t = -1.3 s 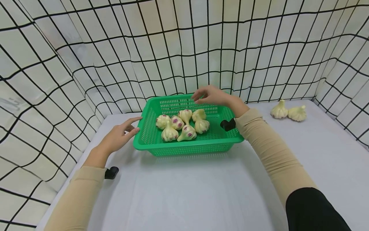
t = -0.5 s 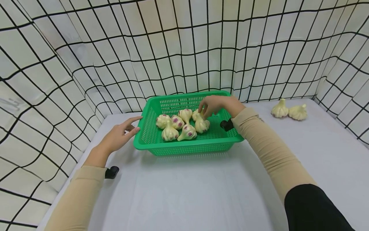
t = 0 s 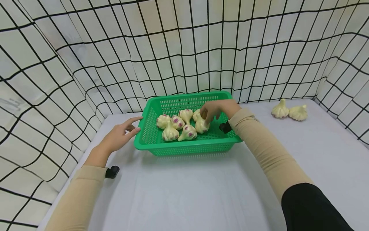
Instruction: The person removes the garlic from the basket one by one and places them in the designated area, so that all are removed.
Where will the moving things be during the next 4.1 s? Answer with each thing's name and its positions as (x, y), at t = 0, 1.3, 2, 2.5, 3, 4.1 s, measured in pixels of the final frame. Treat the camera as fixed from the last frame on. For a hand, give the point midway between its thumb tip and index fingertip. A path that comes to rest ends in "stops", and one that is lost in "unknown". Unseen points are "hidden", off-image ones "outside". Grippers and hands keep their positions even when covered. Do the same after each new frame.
pale white garlic bulb: (202, 126) (202, 125) (202, 119) (205, 114) (212, 111) (234, 106)
right hand: (195, 121) (195, 121) (194, 115) (198, 112) (205, 110) (227, 105)

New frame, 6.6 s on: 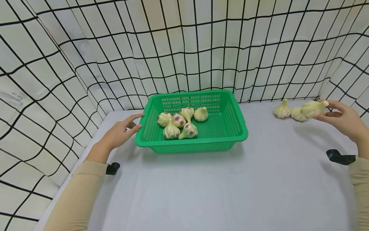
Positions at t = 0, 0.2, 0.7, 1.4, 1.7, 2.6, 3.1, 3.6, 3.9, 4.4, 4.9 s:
pale white garlic bulb: (314, 109) (319, 110) (326, 114) (324, 114) (322, 114) stops
right hand: (307, 107) (312, 108) (323, 112) (322, 111) (319, 113) (316, 112) (315, 113) unknown

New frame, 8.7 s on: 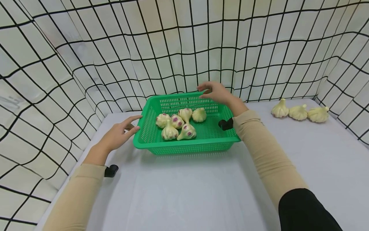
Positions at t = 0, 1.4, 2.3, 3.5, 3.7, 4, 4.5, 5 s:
pale white garlic bulb: (199, 115) (199, 115) (201, 118) (203, 112) (204, 111) (205, 109) (207, 108) (212, 108)
right hand: (191, 94) (194, 114) (194, 116) (196, 110) (197, 110) (198, 108) (199, 107) (204, 107)

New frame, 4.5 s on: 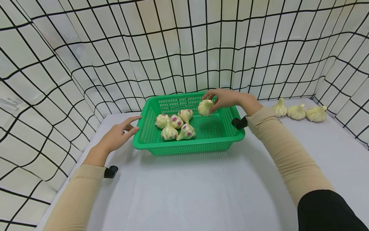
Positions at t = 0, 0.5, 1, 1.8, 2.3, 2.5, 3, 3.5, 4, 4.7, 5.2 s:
pale white garlic bulb: (206, 108) (211, 108) (220, 107) (244, 105) (257, 107) (262, 109) (272, 116) (279, 120) (282, 122) stops
right hand: (198, 107) (203, 108) (212, 107) (236, 104) (250, 106) (255, 109) (264, 115) (272, 118) (275, 120) stops

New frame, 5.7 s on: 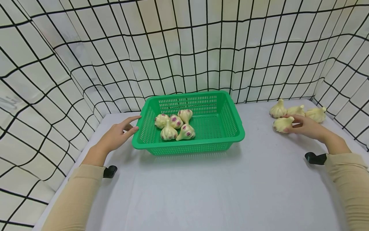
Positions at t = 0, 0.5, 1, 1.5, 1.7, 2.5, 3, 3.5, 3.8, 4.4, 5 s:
right hand: (275, 123) (280, 125) (286, 123) (284, 115) (280, 113) (251, 102) (231, 96) (213, 92) (205, 91) (187, 100) (181, 114)

